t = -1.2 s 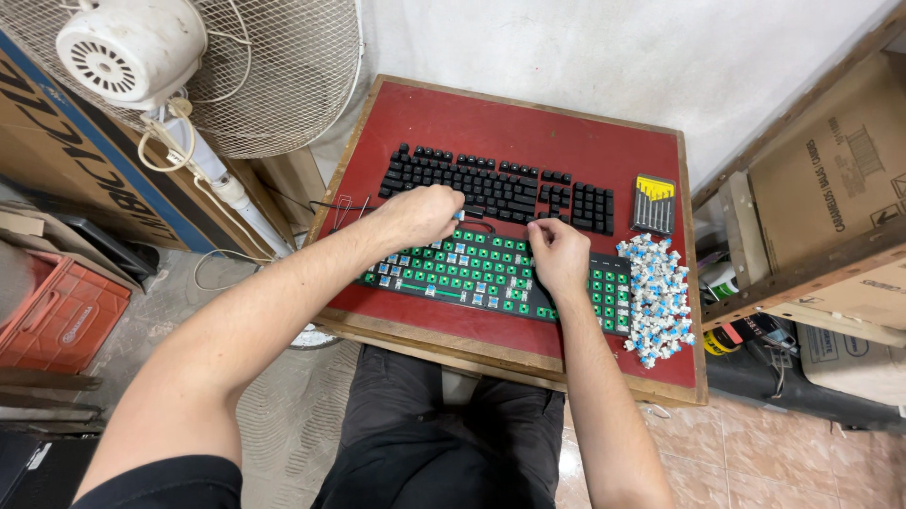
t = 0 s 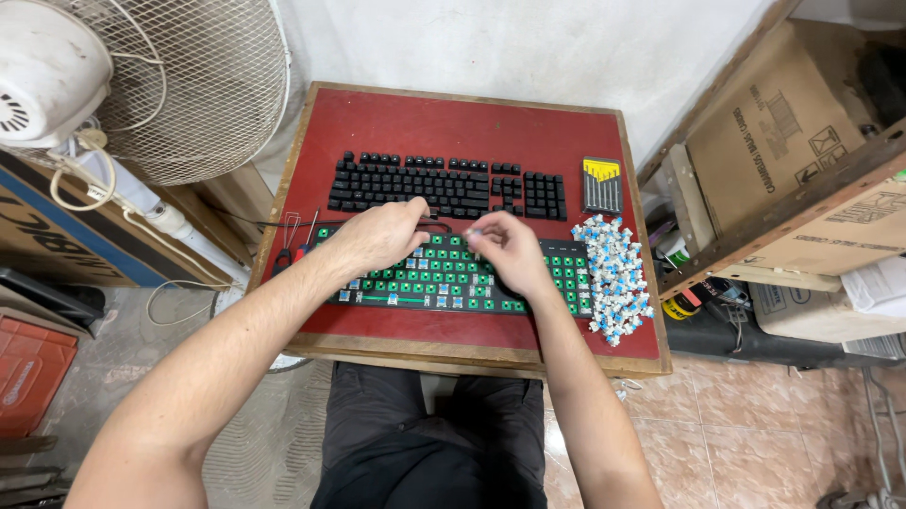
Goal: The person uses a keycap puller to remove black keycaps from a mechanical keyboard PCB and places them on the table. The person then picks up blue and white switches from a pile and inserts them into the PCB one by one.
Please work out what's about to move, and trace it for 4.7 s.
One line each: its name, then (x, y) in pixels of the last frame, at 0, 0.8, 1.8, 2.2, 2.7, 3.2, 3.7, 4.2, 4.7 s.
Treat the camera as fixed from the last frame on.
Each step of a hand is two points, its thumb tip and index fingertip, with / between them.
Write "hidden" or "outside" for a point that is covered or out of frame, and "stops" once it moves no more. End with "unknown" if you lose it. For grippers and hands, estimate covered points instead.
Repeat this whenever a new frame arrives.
handful of blue and white switches: (474, 236) (500, 239) (503, 235) (504, 233) (497, 233) stops
small metal switch puller: hidden hidden (480, 214) (422, 245) hidden hidden hidden hidden hidden
left hand: (422, 236)/(421, 216) (415, 258)/(414, 245) (486, 228)/(483, 209) (419, 261)/(423, 243) (424, 273)/(426, 258) (416, 274)/(417, 260) (425, 265)/(421, 254) (482, 233)/(479, 214) (407, 275)/(408, 259)
right hand: (467, 240)/(471, 223) (510, 205)/(485, 218) (503, 209)/(481, 220) (523, 202)/(488, 210) (543, 201)/(485, 206) (537, 200)/(480, 208) (533, 202)/(480, 210) (518, 204)/(480, 213) (491, 220)/(477, 216)

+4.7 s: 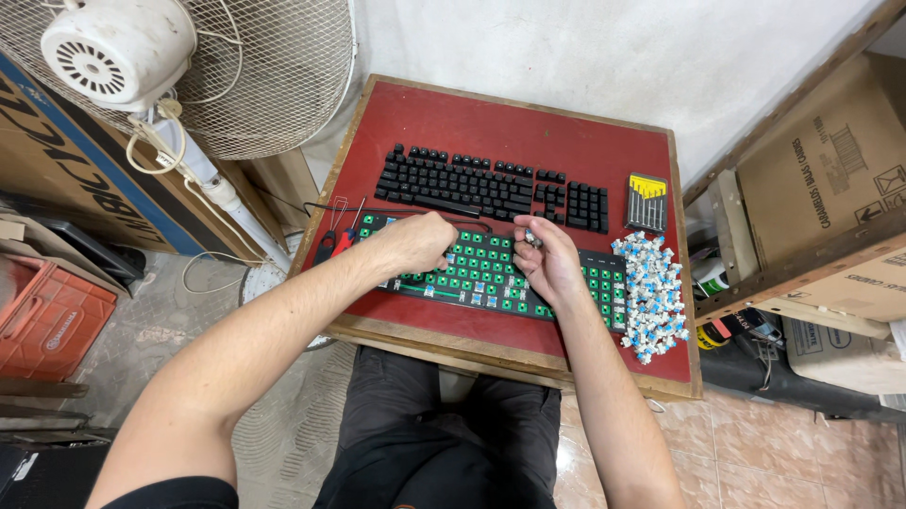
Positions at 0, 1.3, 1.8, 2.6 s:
blue and white switch: hidden (476, 230) (497, 266) (495, 265)
left hand: (443, 267)/(445, 251) (477, 241)/(470, 229) (488, 244)/(490, 226) (488, 269)/(487, 253)

